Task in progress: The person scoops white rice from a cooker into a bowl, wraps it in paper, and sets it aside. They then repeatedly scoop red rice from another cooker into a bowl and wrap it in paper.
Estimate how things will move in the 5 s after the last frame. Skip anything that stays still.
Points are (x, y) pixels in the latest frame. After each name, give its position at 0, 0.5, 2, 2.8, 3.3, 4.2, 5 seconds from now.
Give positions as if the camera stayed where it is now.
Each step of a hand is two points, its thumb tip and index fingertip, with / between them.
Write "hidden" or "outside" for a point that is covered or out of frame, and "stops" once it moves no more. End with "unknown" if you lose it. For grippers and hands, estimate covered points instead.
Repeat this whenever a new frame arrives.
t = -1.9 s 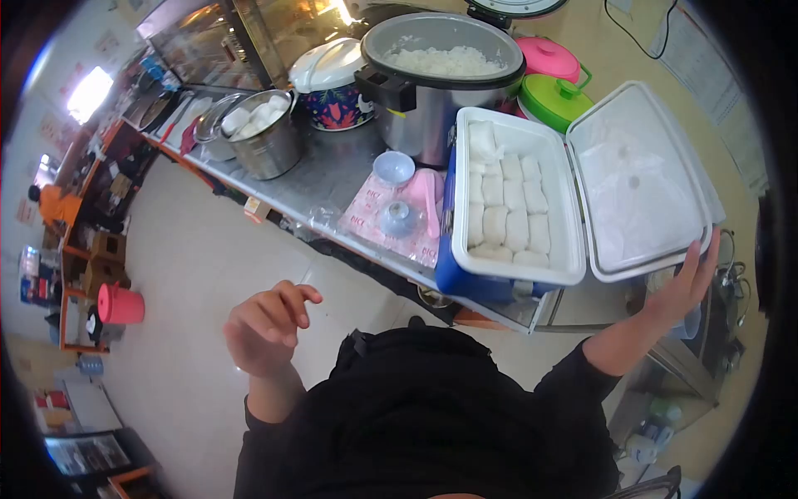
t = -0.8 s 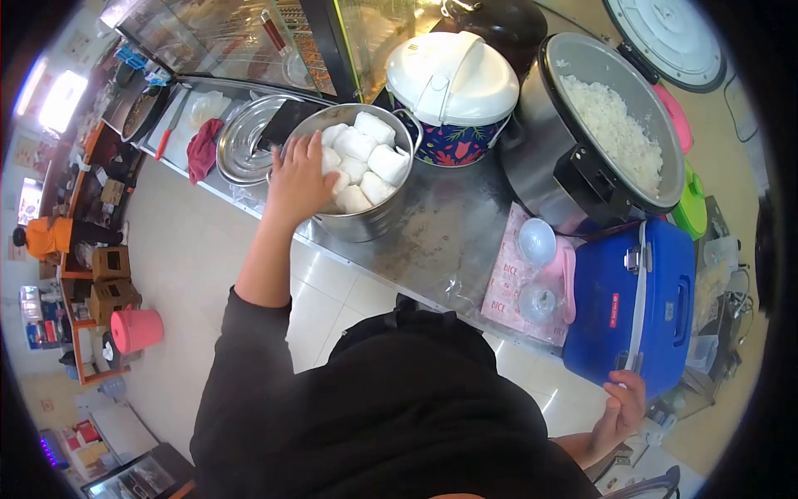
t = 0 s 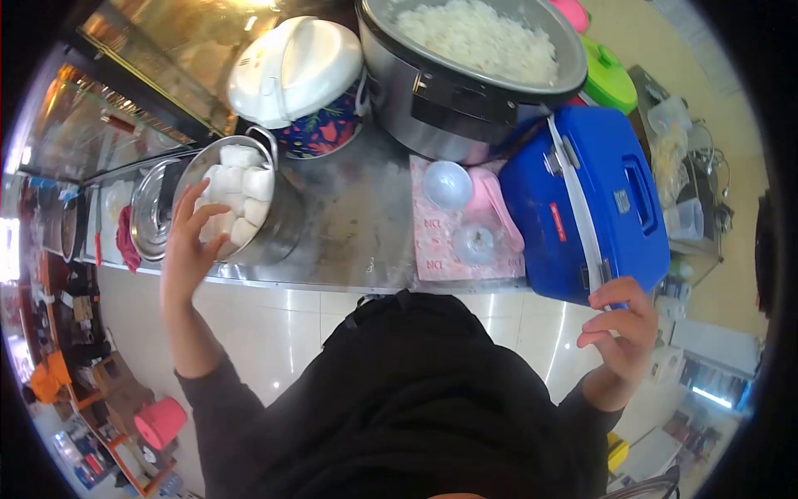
light blue bowl: (448, 186) (446, 185) (431, 194) (339, 198) outside hidden hidden
large steel rice cooker lid: outside outside outside outside (492, 102) stops
white rice paddle: hidden hidden hidden (625, 61) (669, 189) (483, 223) (400, 261)
stack of pink printed wrapping papers: (459, 231) (459, 231) (459, 231) (459, 231) (459, 231) (448, 222) (375, 211)
left hand: (225, 239)/(228, 216) (439, 203)/(419, 184) (413, 195)/(405, 185) (321, 190)/(324, 190) outside (432, 232)/(428, 235) (361, 282)/(367, 255)
right hand: (581, 340)/(588, 322) (631, 287)/(623, 261) unknown

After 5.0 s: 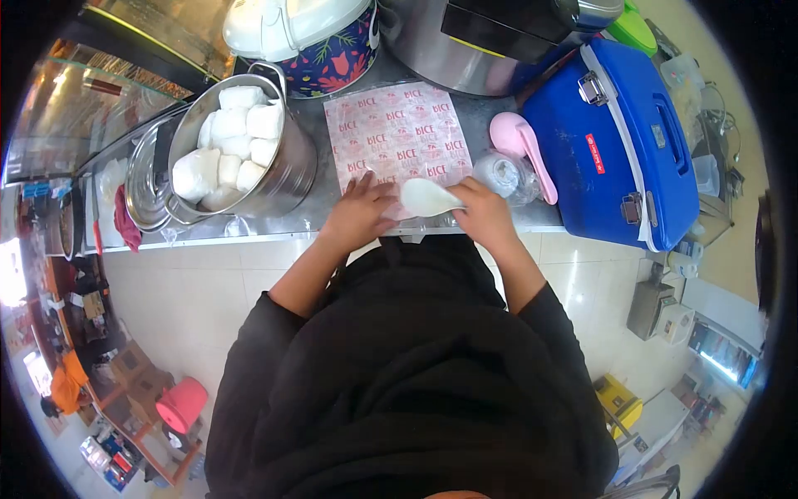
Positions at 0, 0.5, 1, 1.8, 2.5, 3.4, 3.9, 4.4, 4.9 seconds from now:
white rice paddle: (430, 197) (396, 198) (376, 177) (360, 211) (367, 208) (541, 204) (580, 240) (609, 272) (518, 174)
pink printed wrapping paper sheet: hidden hidden (395, 143) (395, 147) (382, 69) (393, 146) stops
left hand: (387, 224)/(392, 193) (367, 212)/(373, 194) (363, 202)/(368, 194) (368, 224)/(374, 207) (357, 238)/(352, 227) (369, 149)/(361, 115) (338, 146)/(330, 116) (234, 118)/(202, 94) (113, 88)/(115, 73)
right hand: (457, 208)/(450, 191) (418, 206)/(411, 194) (385, 198)/(390, 189) (382, 220)/(384, 204) (411, 158)/(384, 136) (514, 195)/(511, 184) (618, 232)/(615, 228) (591, 258)/(593, 246) (478, 170)/(481, 165)

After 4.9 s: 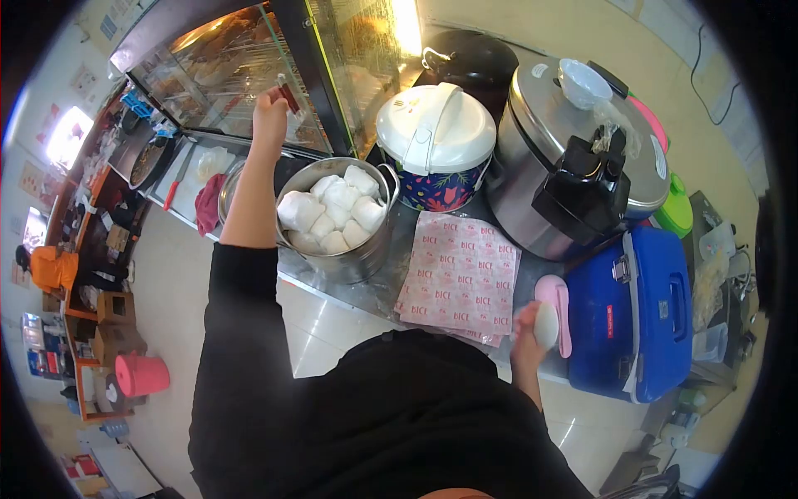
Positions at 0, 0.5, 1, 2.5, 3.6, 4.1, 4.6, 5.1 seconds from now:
steel pot of wrapped rice portions: (334, 216) (334, 216) (334, 216) (334, 216) (328, 234) (289, 364) hidden hidden
white rice paddle: (546, 324) (472, 205) (447, 158) (483, 10) (418, 168) (355, 360) (385, 367) (404, 371)
white lid of floral rice cooker: (435, 127) (435, 127) (439, 129) (448, 45) (442, 59) stops
left hand: (284, 104)/(289, 91) (418, 141)/(407, 117) (440, 117)/(416, 78) (249, 229)/(225, 215) (263, 235)/(271, 238) (231, 344)/(239, 345) (363, 334)/(369, 335) (368, 329)/(369, 327)
right hand: (518, 314)/(522, 311) (459, 204)/(452, 197) (463, 176)/(456, 131) (476, 22)/(491, 13) (391, 188)/(395, 183) (344, 372)/(344, 371) (435, 343)/(441, 346) (447, 338)/(455, 340)

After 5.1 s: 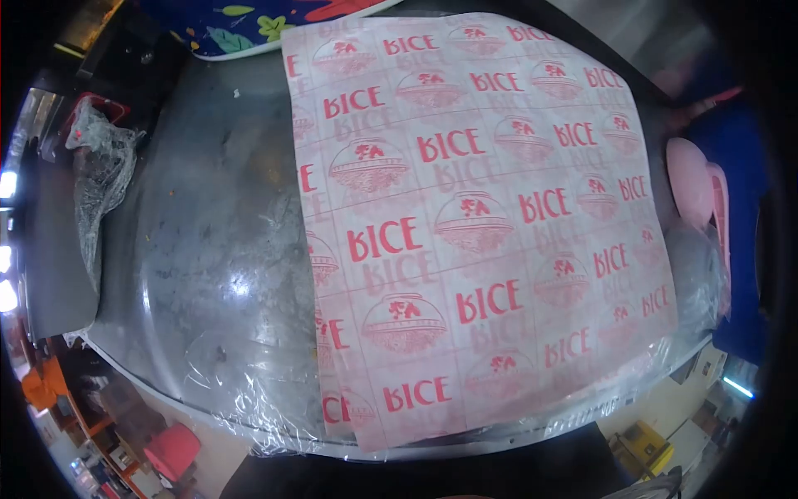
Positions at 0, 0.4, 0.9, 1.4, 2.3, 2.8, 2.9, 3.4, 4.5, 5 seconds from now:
small bowl lined with clear plastic: (692, 274) (692, 274) (692, 274) (692, 274) (692, 274) (692, 274) (684, 267) hidden (20, 274) (14, 204)
white rice paddle: (427, 403) (443, 373) (60, 410) (35, 155) (251, 56) (720, 264) (717, 267) hidden hidden hidden
left hand: (343, 318)/(345, 312) (300, 369)/(296, 361) (30, 336)/(25, 332) (34, 266)/(36, 250) unknown
right hand: (467, 283)/(478, 280) (437, 392)/(445, 381) (81, 445)/(99, 433) (25, 202)/(52, 168) outside/(389, 18) (712, 305)/(728, 262) (710, 306)/(723, 264) unknown

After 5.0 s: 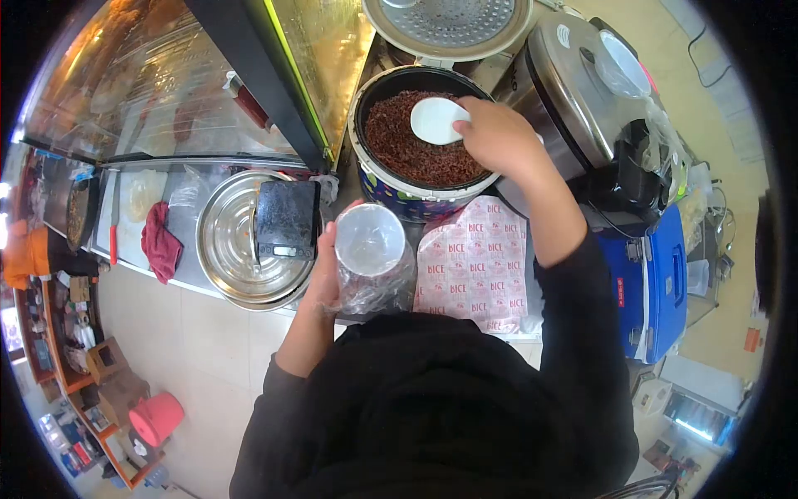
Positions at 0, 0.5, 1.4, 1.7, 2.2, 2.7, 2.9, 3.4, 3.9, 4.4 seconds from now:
small bowl lined with clear plastic: (369, 241) (401, 231) (356, 174) (417, 135) (378, 128) (344, 159) (345, 163) (345, 162) (438, 127) (429, 119)
white rice paddle: (441, 121) (404, 113) (442, 161) (453, 100) (452, 93) (440, 111) (442, 132) (449, 167) (440, 110) (452, 105)
left hand: (323, 217)/(364, 205) (391, 206)/(377, 182) (309, 157)/(361, 157) (384, 105)/(415, 115) (330, 117)/(367, 114) (290, 174)/(350, 146) (290, 177)/(350, 147) (308, 166)/(349, 148) (398, 110)/(422, 108) (379, 105)/(410, 103)
right hand: (456, 120)/(463, 117) (408, 116)/(406, 114) (466, 150)/(440, 145) (498, 108)/(465, 91) (477, 89)/(467, 80) (450, 115)/(451, 116) (455, 136)/(454, 134) (473, 159)/(444, 158) (483, 150)/(462, 113) (502, 128)/(483, 101)

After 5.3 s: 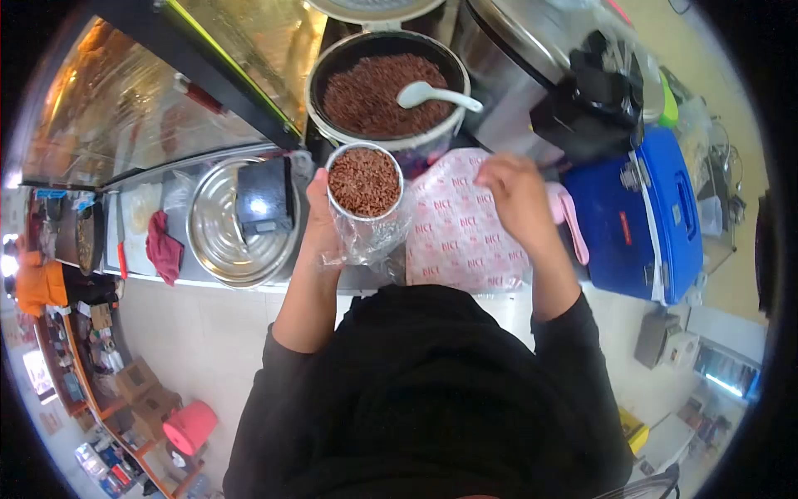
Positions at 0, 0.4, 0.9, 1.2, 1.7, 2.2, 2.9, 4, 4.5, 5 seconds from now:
small bowl lined with clear plastic: (364, 182) (445, 212) (480, 240) (408, 221) (351, 193) stops
pink printed wrapping paper sheet: (464, 222) (464, 222) (461, 230) (461, 231) (459, 218) (461, 220) (463, 210) (462, 228) (461, 228) (433, 242)
left hand: (313, 164)/(368, 159) (451, 206)/(441, 194) (474, 260)/(489, 225) (410, 227)/(398, 205) (474, 271)/(488, 257) (467, 252)/(475, 231) (474, 238)/(477, 215) (437, 248)/(445, 234) (450, 240)/(447, 227) (415, 223)/(428, 228)
right hand: (488, 186)/(485, 182) (495, 293)/(491, 272) (491, 297)/(487, 292) (493, 295)/(492, 292) (491, 219)/(490, 217) (500, 230)/(498, 222) (498, 187)/(500, 177) (502, 254)/(500, 241) (492, 243)/(490, 233) (461, 252)/(446, 231)

